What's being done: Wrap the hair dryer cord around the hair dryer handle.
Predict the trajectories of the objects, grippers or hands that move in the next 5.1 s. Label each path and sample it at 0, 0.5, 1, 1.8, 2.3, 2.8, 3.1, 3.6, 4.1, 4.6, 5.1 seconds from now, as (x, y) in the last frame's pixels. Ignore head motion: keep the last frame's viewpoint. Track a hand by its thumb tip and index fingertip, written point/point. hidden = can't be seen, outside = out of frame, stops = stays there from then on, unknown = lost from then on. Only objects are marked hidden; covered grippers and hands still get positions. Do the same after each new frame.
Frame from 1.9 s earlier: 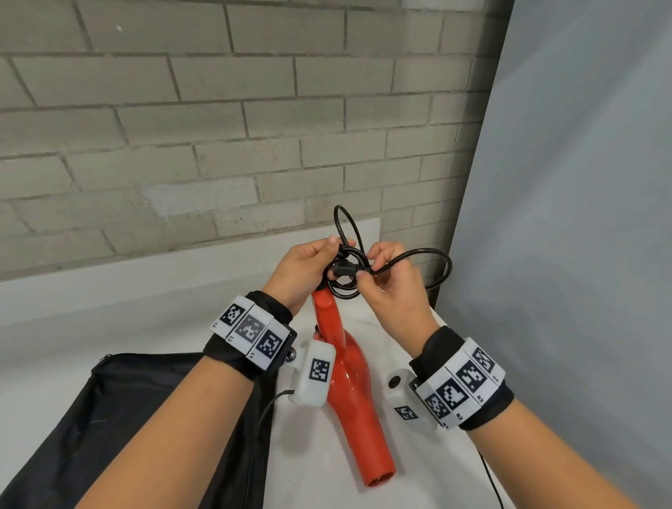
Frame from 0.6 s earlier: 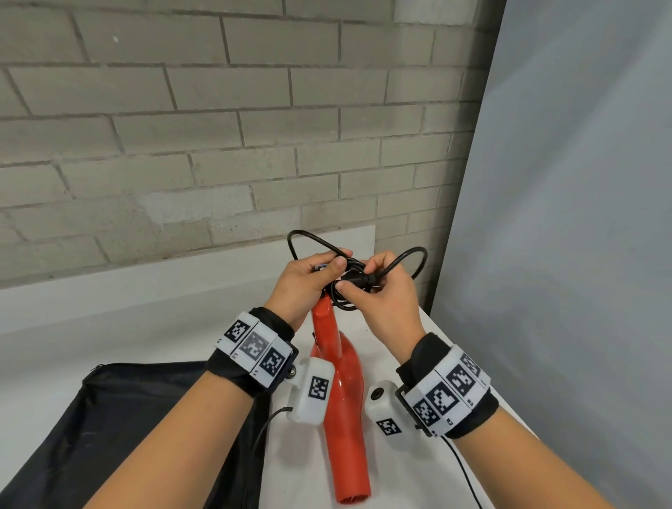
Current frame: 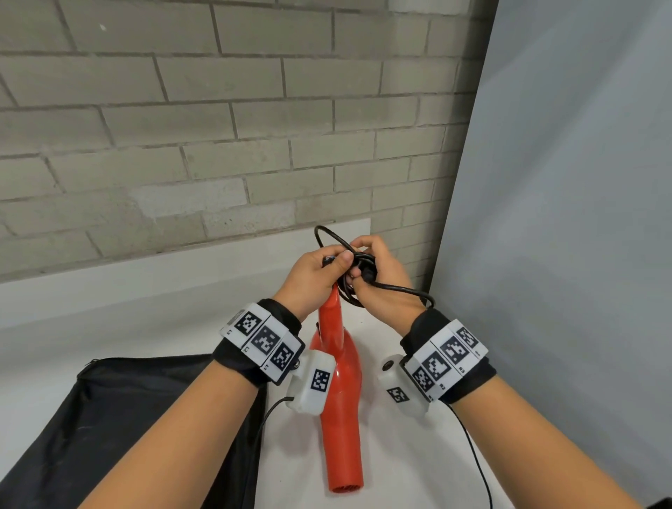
red hair dryer with black cord: (343, 369) (342, 368) (337, 367) (334, 369) (338, 372) (333, 375) (334, 377) (332, 378) (335, 376) (338, 373) (343, 370)
left hand: (351, 252)/(364, 256) (338, 243)/(354, 244) (321, 241)/(340, 243) (323, 235)/(341, 232) (329, 236)/(350, 225) (332, 242)/(348, 253) (345, 250)/(351, 254) (347, 257)/(363, 249) (347, 252)/(358, 247) (345, 249)/(356, 241) (347, 243)/(359, 240)
right hand: (354, 269)/(348, 244) (348, 297)/(347, 282) (404, 341)/(401, 339) (359, 337)/(354, 341) (342, 290)/(335, 297) (340, 293)/(329, 289) (364, 258)/(358, 265) (363, 226)/(353, 225) (398, 355)/(407, 340) (408, 313)/(407, 306) (365, 276)/(372, 262)

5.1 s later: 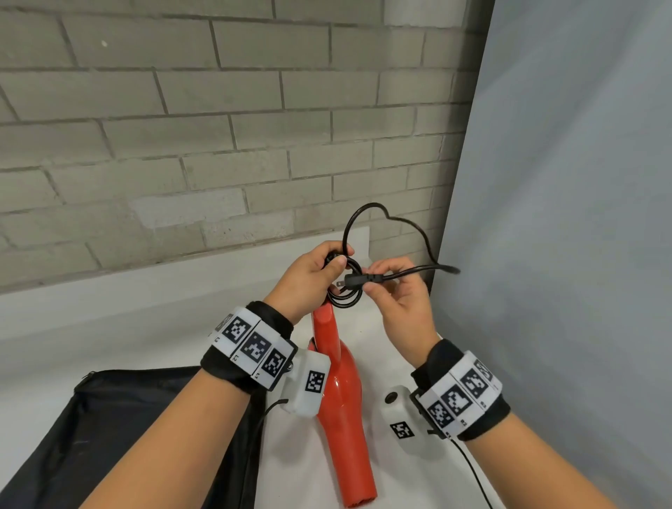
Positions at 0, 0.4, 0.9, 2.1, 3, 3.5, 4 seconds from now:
left hand: (345, 254)/(357, 251) (346, 255)/(361, 254) (356, 263)/(370, 255) (333, 253)/(352, 255) (343, 260)/(346, 264) (342, 261)/(353, 257) (348, 260)/(357, 254)
right hand: (363, 286)/(370, 273) (346, 278)/(361, 277) (351, 267)/(361, 263) (345, 314)/(344, 318) (374, 233)/(368, 245) (374, 232)/(370, 224) (388, 351)/(389, 351)

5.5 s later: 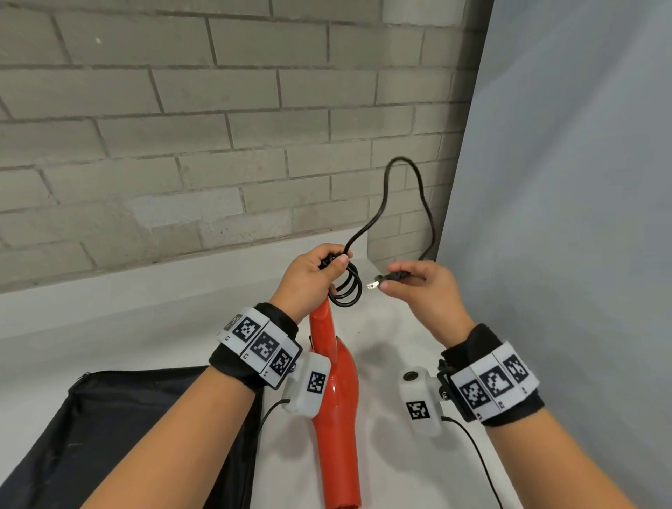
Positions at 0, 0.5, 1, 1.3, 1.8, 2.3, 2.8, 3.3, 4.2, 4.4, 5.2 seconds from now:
left hand: (344, 254)/(353, 252) (352, 255)/(364, 255) (361, 255)/(373, 262) (357, 254)/(370, 256) (314, 244)/(326, 239) (333, 253)/(346, 242) (337, 258)/(351, 267) (348, 262)/(354, 269) (345, 267)/(354, 262) (337, 263)/(346, 259) (351, 271)/(358, 258)
right hand: (379, 284)/(384, 266) (349, 285)/(352, 286) (360, 278)/(361, 270) (359, 279)/(344, 251) (383, 323)/(380, 321) (336, 319)/(327, 297) (378, 331)/(372, 333) (363, 297)/(368, 312) (389, 229)/(362, 251) (404, 288)/(390, 286) (396, 267)/(395, 260)

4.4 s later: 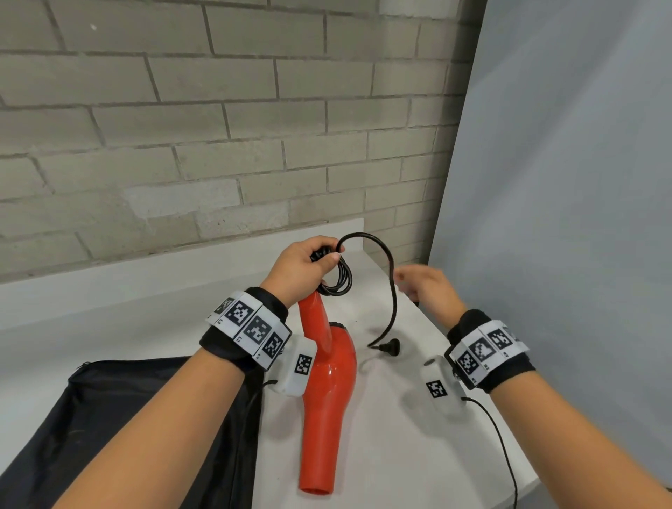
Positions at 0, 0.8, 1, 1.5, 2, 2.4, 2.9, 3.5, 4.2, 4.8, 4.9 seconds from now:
red hair dryer with black cord: (330, 368) (334, 366) (337, 367) (340, 367) (340, 369) (337, 368) (333, 365) (338, 370) (348, 369) stops
left hand: (337, 250)/(346, 246) (350, 258)/(358, 245) (353, 258)/(357, 242) (345, 244)/(362, 246) (355, 248)/(369, 245) (347, 249)/(360, 249) (336, 247)/(349, 243) (363, 261)/(365, 259) (372, 261)/(375, 245) (354, 245)/(356, 242) (353, 243)/(354, 241)
right hand: (401, 276)/(388, 273) (394, 253)/(394, 246) (381, 264)/(381, 257) (351, 274)/(358, 274) (353, 267)/(367, 256) (361, 284)/(361, 292) (352, 315)/(347, 292) (371, 293)/(367, 298) (395, 218)/(386, 228) (414, 323)/(412, 322) (423, 359)/(412, 347)

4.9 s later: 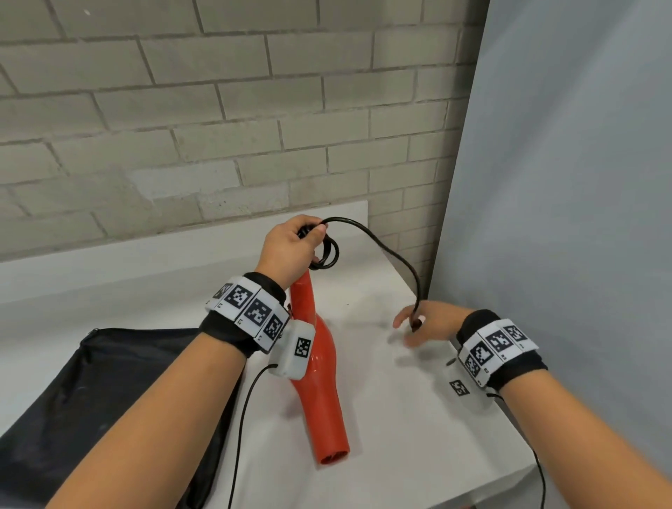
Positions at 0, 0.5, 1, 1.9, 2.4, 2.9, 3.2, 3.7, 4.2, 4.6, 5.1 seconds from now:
red hair dryer with black cord: (318, 353) (315, 352) (319, 351) (315, 356) (309, 357) (311, 354) (306, 349) (313, 350) (314, 352) (302, 352) (312, 358)
left hand: (324, 223)/(326, 221) (315, 219)/(324, 222) (329, 219)/(339, 226) (318, 229)/(335, 232) (321, 235)/(334, 235) (330, 244)/(331, 239) (326, 245)/(328, 237) (333, 239)/(338, 232) (325, 236)/(331, 233) (297, 229)/(303, 219) (291, 206)/(307, 205)
right hand: (402, 344)/(394, 332) (379, 259)/(373, 257) (337, 256)/(344, 249) (385, 317)/(380, 313) (318, 284)/(305, 274) (348, 267)/(336, 267) (351, 236)/(343, 247) (355, 209)/(345, 218) (364, 313)/(356, 311) (367, 251)/(363, 255) (321, 241)/(332, 237)

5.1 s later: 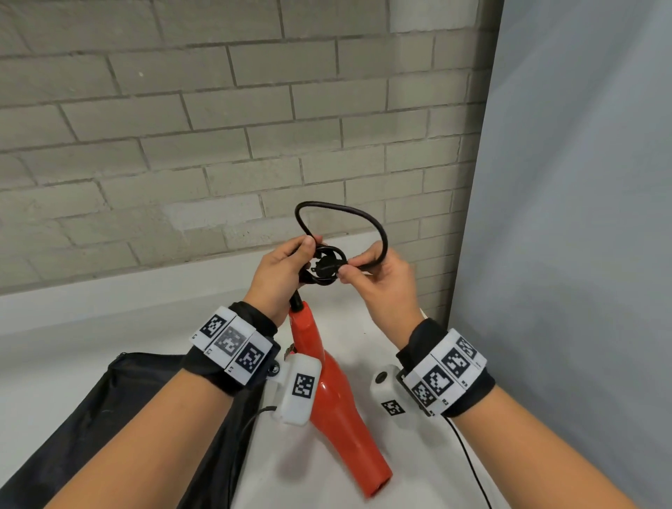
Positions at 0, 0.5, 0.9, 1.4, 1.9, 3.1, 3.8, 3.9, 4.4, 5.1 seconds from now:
left hand: (311, 237)/(326, 236) (330, 249)/(347, 244) (333, 252)/(345, 261) (354, 272)/(353, 256) (357, 272)/(359, 252) (328, 245)/(336, 247) (332, 245)/(339, 243) (333, 246)/(340, 242) (338, 249)/(345, 243) (334, 257)/(347, 247)
right hand: (338, 270)/(349, 267) (331, 271)/(322, 246) (382, 312)/(382, 332) (365, 278)/(360, 296) (365, 239)/(364, 256) (354, 271)/(358, 265) (340, 276)/(348, 283) (339, 274)/(348, 281) (342, 264)/(350, 273) (356, 297)/(344, 302)

